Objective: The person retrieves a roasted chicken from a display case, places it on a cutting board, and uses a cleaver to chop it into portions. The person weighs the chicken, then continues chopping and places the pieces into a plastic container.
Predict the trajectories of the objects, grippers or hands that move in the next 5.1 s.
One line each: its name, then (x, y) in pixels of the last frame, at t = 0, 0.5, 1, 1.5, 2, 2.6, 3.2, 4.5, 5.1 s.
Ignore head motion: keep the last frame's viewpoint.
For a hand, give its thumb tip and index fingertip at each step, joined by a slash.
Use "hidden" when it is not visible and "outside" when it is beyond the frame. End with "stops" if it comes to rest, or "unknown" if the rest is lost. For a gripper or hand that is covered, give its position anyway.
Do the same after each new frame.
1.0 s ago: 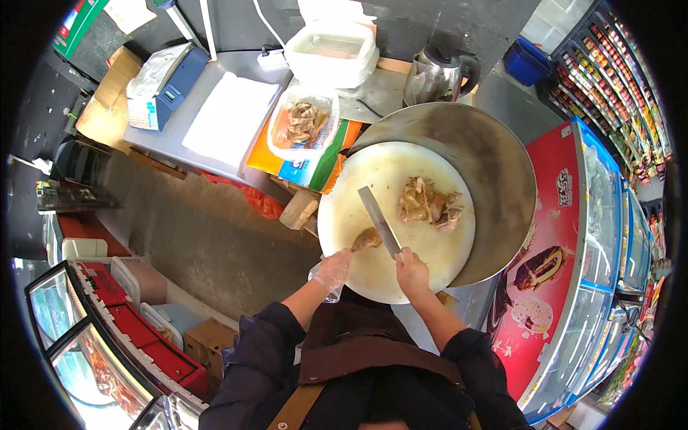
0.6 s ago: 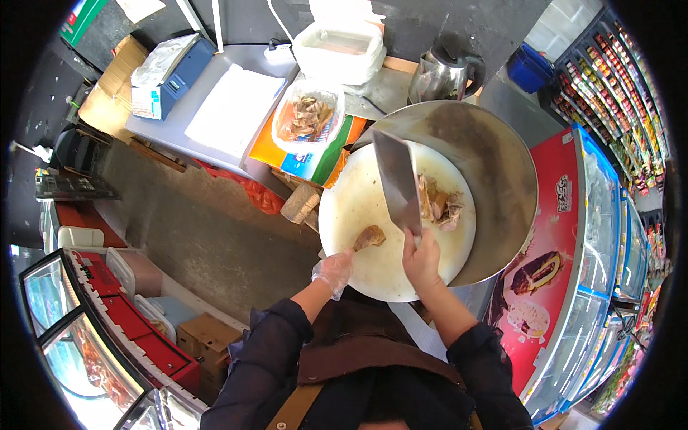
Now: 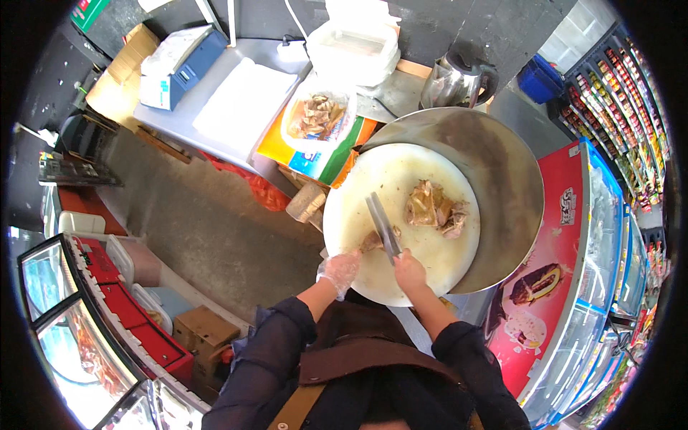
steel cleaver: (383, 226) (376, 226) (367, 228) (372, 207) (385, 229) (384, 277) (407, 227) (389, 193) (377, 213)
roasted chicken leg: (374, 240) (376, 240) (379, 239) (374, 242) (387, 234) (400, 233) (414, 213) (417, 221) (417, 221)
roasted chicken chunk with golden skin: (423, 204) (423, 204) (423, 204) (423, 204) (423, 204) (428, 206) (381, 208) (378, 223) (385, 219)
left hand: (354, 261)/(352, 258) (354, 262)/(352, 260) (352, 262)/(351, 261) (352, 261)/(349, 260) (353, 257)/(351, 256) (418, 197)/(419, 185) (360, 209)/(352, 200) (366, 233)/(360, 227) (361, 233)/(356, 232)
right hand: (397, 254)/(407, 252) (390, 259)/(399, 257) (381, 263)/(389, 263) (386, 257)/(395, 253) (399, 264)/(406, 264) (405, 310)/(412, 309) (420, 258)/(428, 257) (394, 245)/(401, 246) (387, 251)/(394, 251)

